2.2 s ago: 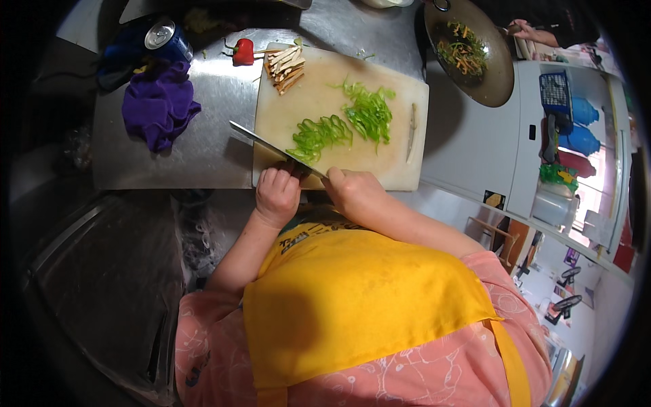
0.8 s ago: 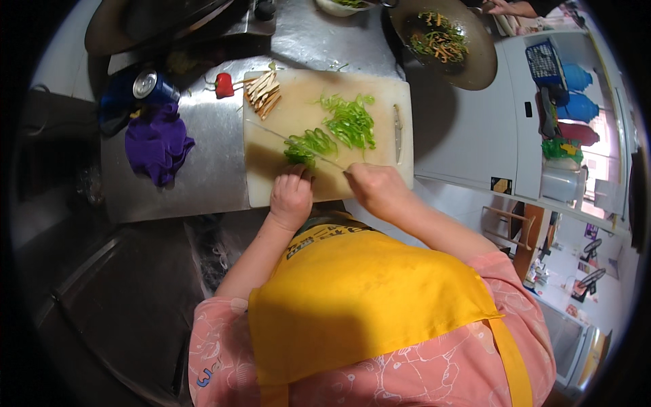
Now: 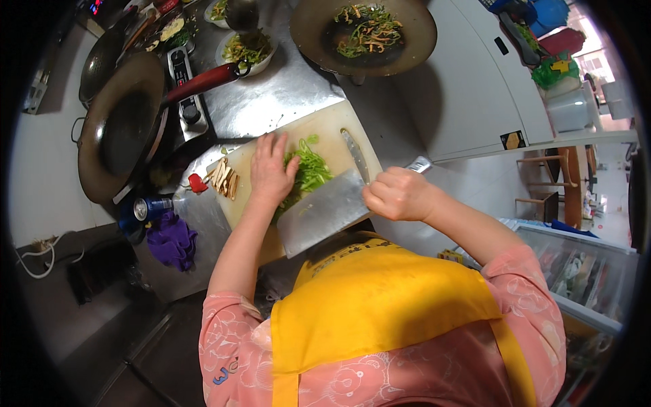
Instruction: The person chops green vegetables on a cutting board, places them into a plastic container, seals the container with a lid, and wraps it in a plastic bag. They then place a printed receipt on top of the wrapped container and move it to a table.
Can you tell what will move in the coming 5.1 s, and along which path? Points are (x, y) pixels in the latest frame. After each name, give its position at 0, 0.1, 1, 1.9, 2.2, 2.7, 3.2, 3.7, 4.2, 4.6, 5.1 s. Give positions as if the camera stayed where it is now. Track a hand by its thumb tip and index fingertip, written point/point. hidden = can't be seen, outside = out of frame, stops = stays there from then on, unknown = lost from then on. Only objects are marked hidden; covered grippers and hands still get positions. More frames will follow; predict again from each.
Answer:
steel cleaver: (328, 211) (337, 208) (290, 188) (293, 186) (276, 194) (465, 149) (574, 114) (560, 52) (573, 51) (573, 50) (585, 92)
sliced green peppers: (306, 171) (306, 171) (286, 190) (291, 188) (280, 192) (406, 134) (541, 90) (543, 42) (528, 39) stops
left hand: (296, 157)/(284, 133) (288, 149)/(275, 128) (308, 200)/(257, 174) (316, 201)/(281, 173) (302, 196)/(270, 178) (435, 154)/(428, 119) (549, 105)/(547, 79) (549, 50)/(546, 37) (532, 38)/(529, 37) (546, 30)/(539, 18) (523, 63)/(525, 60)
right hand: (378, 197)/(378, 195) (388, 195)/(389, 193) (338, 210)/(340, 208) (320, 218)/(325, 225) (311, 225)/(317, 233) (431, 194)/(429, 203) (545, 122)/(543, 132) (542, 49)/(541, 52) (552, 60)/(551, 65) (557, 56)/(554, 58) (568, 115)/(566, 117)

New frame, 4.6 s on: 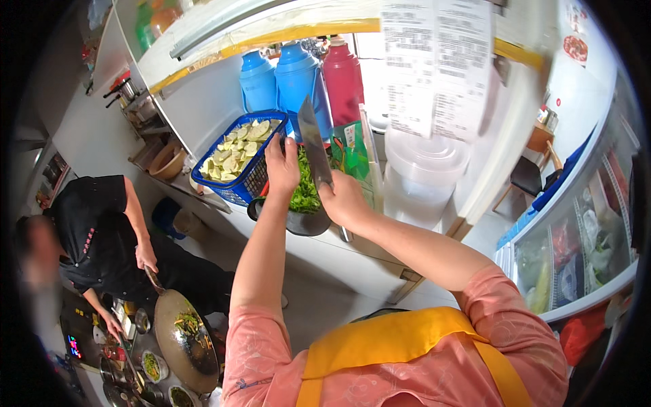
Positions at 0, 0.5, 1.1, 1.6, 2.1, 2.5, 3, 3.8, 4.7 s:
steel cleaver: (315, 148) (371, 211) (295, 380) outside outside outside stops
left hand: (295, 145)/(280, 137) (309, 257)/(308, 251) outside outside outside outside outside outside/(491, 406) unknown
right hand: (322, 183)/(327, 185) (401, 265)/(403, 269) (330, 380)/(331, 378) (229, 406)/(232, 402) outside outside unknown

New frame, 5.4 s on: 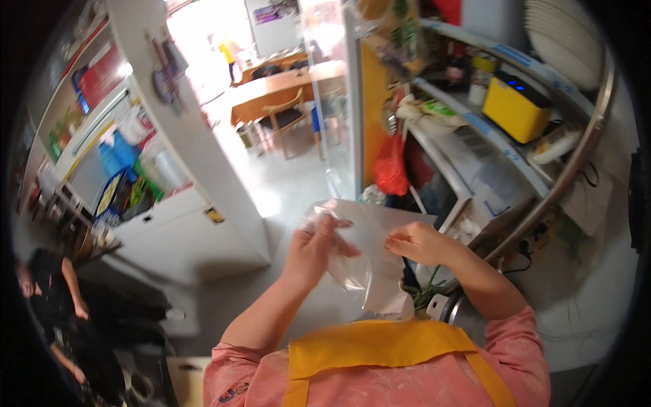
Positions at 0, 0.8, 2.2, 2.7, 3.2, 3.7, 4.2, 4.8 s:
clear plastic bag: (364, 249) (185, 351) (183, 388) (176, 400) (182, 396) (187, 401) (189, 404) outside
left hand: (326, 216)/(346, 228) (157, 355)/(168, 356) outside outside outside outside outside outside
right hand: (383, 247)/(388, 249) (189, 334)/(197, 339) (151, 358)/(154, 359) (163, 387)/(163, 378) (164, 371)/(166, 370) (170, 366)/(169, 366) (168, 369)/(162, 374) (180, 385)/(160, 381)

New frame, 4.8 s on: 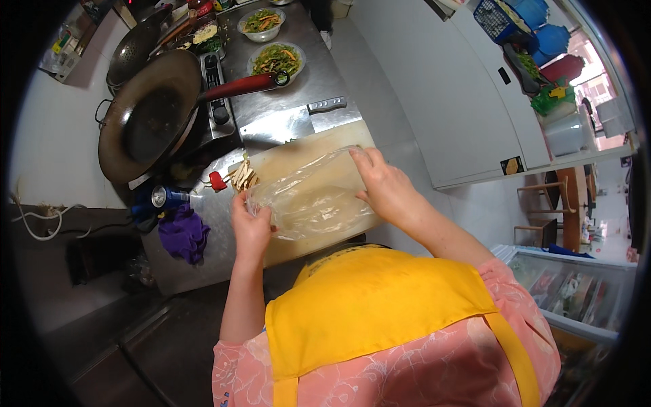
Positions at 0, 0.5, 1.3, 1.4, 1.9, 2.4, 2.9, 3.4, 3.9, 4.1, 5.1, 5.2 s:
clear round plastic lid: hidden hidden (593, 125) (590, 121) (590, 118) (499, 98) (310, 54) (280, 65) (282, 67) (282, 65) (274, 72) (277, 71)
left hand: (268, 208)/(254, 192) (292, 222)/(283, 174) (319, 173)/(287, 149) (358, 166)/(328, 139) (422, 148)/(407, 119) (478, 108)/(460, 87) (288, 53)/(285, 61) (258, 80)/(260, 90) (269, 77)/(249, 73) (292, 71)/(257, 64) (259, 80)/(238, 83) (256, 86)/(254, 92)
right hand: (365, 193)/(357, 152) (354, 194)/(343, 163) (587, 126)/(586, 124) (591, 126)/(590, 124) (593, 129)/(592, 125) (535, 98)/(530, 98) (334, 47)/(333, 48) (297, 43)/(292, 40) (299, 54)/(283, 45) (288, 52)/(273, 46) (279, 48)/(278, 51) (287, 52)/(287, 59)

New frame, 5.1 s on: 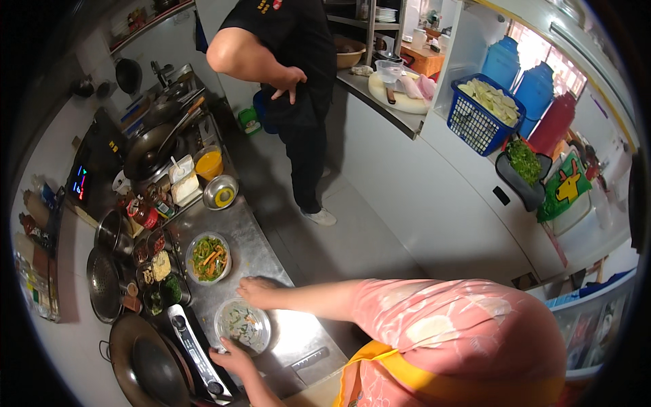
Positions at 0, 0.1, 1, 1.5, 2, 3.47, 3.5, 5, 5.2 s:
clear round plastic lid: (242, 326) (244, 325) outside outside stops
plastic container of stir-fry: (242, 328) (244, 327) outside outside stops
left hand: (231, 338)/(213, 341) (231, 342)/(232, 346) outside outside (340, 402)/(322, 400) outside outside outside outside
right hand: (236, 295)/(237, 290) (245, 296)/(249, 297) outside (333, 380)/(340, 377) (620, 182)/(633, 184) outside outside outside outside

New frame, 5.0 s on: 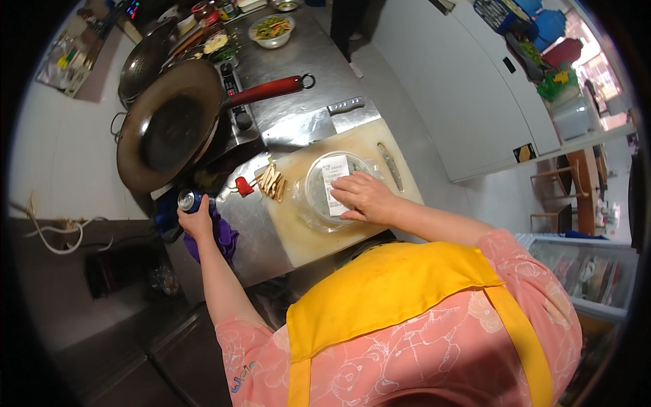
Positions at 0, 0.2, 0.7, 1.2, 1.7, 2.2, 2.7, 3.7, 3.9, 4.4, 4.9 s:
printed paper receipt: (337, 184) (336, 184) (337, 167) stops
blue Pepsi can: (190, 203) (211, 207) (379, 177) (374, 194) hidden hidden hidden hidden hidden hidden (356, 212)
left hand: (205, 196)/(183, 202) (227, 208)/(196, 198) (348, 209)/(349, 171) (327, 211)/(324, 171) (496, 210)/(494, 189) (515, 223)/(513, 205) (506, 219)/(502, 201) (495, 217)/(489, 198) (492, 216)/(486, 197) (394, 179)/(371, 167) (336, 195)/(299, 182)
right hand: (346, 216)/(335, 193) (346, 217)/(335, 192) (348, 213)/(353, 155) (436, 213)/(449, 188) unknown

